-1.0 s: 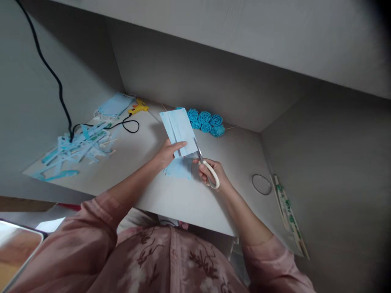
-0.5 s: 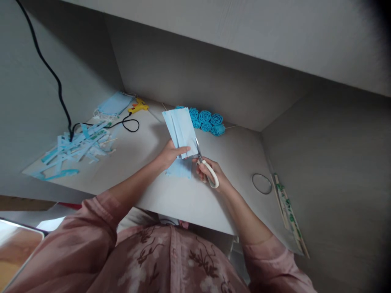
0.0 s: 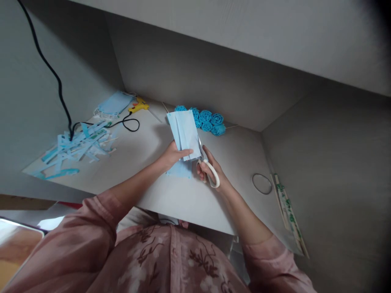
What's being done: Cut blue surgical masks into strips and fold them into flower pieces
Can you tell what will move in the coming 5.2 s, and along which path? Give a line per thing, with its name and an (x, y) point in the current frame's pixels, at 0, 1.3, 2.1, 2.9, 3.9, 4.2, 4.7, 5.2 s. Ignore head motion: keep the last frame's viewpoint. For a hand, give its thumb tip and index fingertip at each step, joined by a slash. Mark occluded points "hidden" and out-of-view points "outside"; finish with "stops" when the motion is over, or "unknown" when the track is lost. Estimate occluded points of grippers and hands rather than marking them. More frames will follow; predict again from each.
light blue surgical mask: (185, 135) (183, 135) (187, 139) (185, 140) (188, 145) (188, 145) (185, 147) (190, 153)
left hand: (195, 150)/(192, 144) (192, 146)/(189, 140) (195, 150)/(191, 143) (191, 144)/(186, 139) (196, 150)/(189, 142) (195, 149)/(188, 142) (190, 143)/(185, 138) (195, 149)/(189, 142)

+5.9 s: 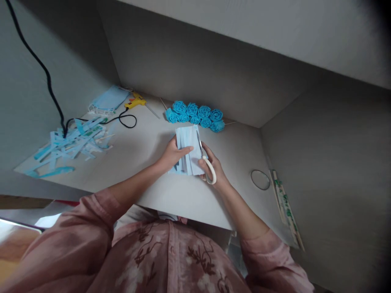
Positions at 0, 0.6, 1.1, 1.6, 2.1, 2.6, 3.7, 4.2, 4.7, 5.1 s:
light blue surgical mask: (189, 150) (189, 154) (189, 155) (189, 154) (185, 149) (187, 155) (189, 154) (177, 133) (188, 142) (192, 163)
white-handled scissors: (205, 160) (204, 160) (205, 160) (204, 160) (207, 159) (206, 159) (212, 155) (209, 158) (229, 147) (217, 150)
left hand: (194, 147)/(188, 139) (194, 147)/(191, 133) (195, 147)/(190, 131) (194, 147)/(189, 129) (191, 143)/(184, 127) (194, 148)/(189, 130) (190, 145)/(191, 132) (173, 130)/(175, 119) (184, 136)/(186, 127) (196, 154)/(200, 149)
right hand: (198, 159)/(201, 143) (199, 158)/(200, 143) (199, 159)/(200, 143) (199, 160)/(200, 142) (201, 157)/(203, 142) (203, 157)/(201, 142) (211, 150)/(203, 144) (205, 160)/(200, 143) (223, 145)/(223, 140) (205, 154)/(210, 142)

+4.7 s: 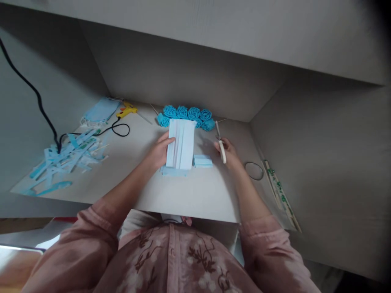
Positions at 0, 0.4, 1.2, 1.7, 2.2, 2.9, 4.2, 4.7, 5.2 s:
light blue surgical mask: (181, 144) (186, 163) (169, 134) (166, 132) (165, 132) (163, 132) (167, 135) stops
white-handled scissors: (221, 144) (208, 147) (203, 144) (201, 148) (203, 152) (193, 163) (197, 158) stops
left hand: (176, 139)/(178, 130) (189, 154)/(193, 149) (173, 134)/(182, 129) (169, 131)/(181, 131) unknown
right hand: (214, 142)/(214, 138) (197, 153)/(201, 141) (195, 140)/(196, 136) (190, 150)/(192, 139) (198, 149)/(196, 143) (189, 159)/(180, 157) (193, 156)/(186, 151) stops

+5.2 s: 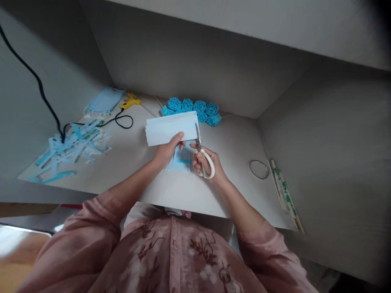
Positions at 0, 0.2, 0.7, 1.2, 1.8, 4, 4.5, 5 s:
light blue surgical mask: (172, 129) (172, 129) (173, 128) (176, 130) (177, 132) (177, 133) (180, 136) (180, 136)
left hand: (183, 133)/(182, 145) (184, 134)/(182, 145) (184, 135)/(182, 147) (184, 133)/(186, 146) (178, 130)/(183, 140) (179, 132)/(181, 145) (183, 135)/(184, 153) unknown
right hand: (196, 151)/(190, 146) (198, 151)/(190, 146) (199, 150)/(190, 146) (201, 148)/(193, 144) (200, 149)/(195, 152) (202, 150)/(196, 154) (203, 149)/(200, 156) (202, 149)/(200, 156)

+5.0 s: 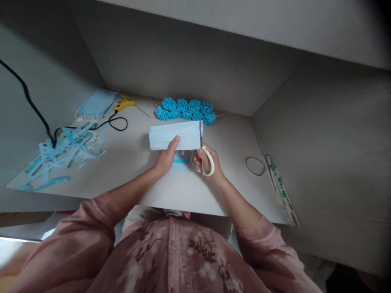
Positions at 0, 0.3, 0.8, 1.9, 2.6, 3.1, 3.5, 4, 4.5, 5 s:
light blue surgical mask: (175, 136) (175, 136) (171, 134) (178, 126) (168, 132) (170, 135) (162, 128) (155, 116) (163, 120) (164, 121)
white-handled scissors: (203, 151) (203, 151) (200, 151) (207, 147) (198, 153) (197, 152) (195, 153) (188, 159) (189, 156) (190, 159)
right hand: (198, 148)/(196, 156) (197, 149)/(197, 156) (194, 150)/(194, 156) (203, 142)/(198, 136) (191, 153)/(186, 146) (190, 152)/(186, 146) (188, 153)/(184, 148) (182, 158)/(177, 154) (184, 155)/(178, 151) (184, 159)/(178, 154)

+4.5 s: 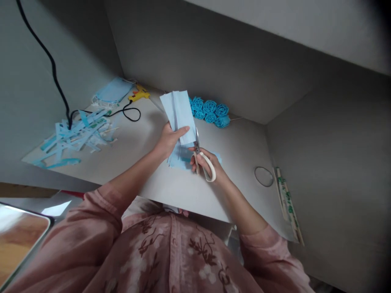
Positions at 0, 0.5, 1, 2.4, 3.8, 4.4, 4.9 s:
light blue surgical mask: (179, 116) (181, 117) (182, 118) (181, 117) (185, 122) stops
left hand: (190, 126)/(185, 123) (193, 129)/(187, 126) (193, 129)/(188, 125) (193, 132)/(188, 128) (197, 139)/(193, 134) (193, 131)/(189, 131) (192, 131)/(188, 132)
right hand: (196, 154)/(189, 150) (196, 159)/(188, 152) (197, 159)/(189, 152) (196, 158)/(190, 151) (196, 158)/(193, 157) (196, 158)/(196, 162) (197, 158)/(198, 162)

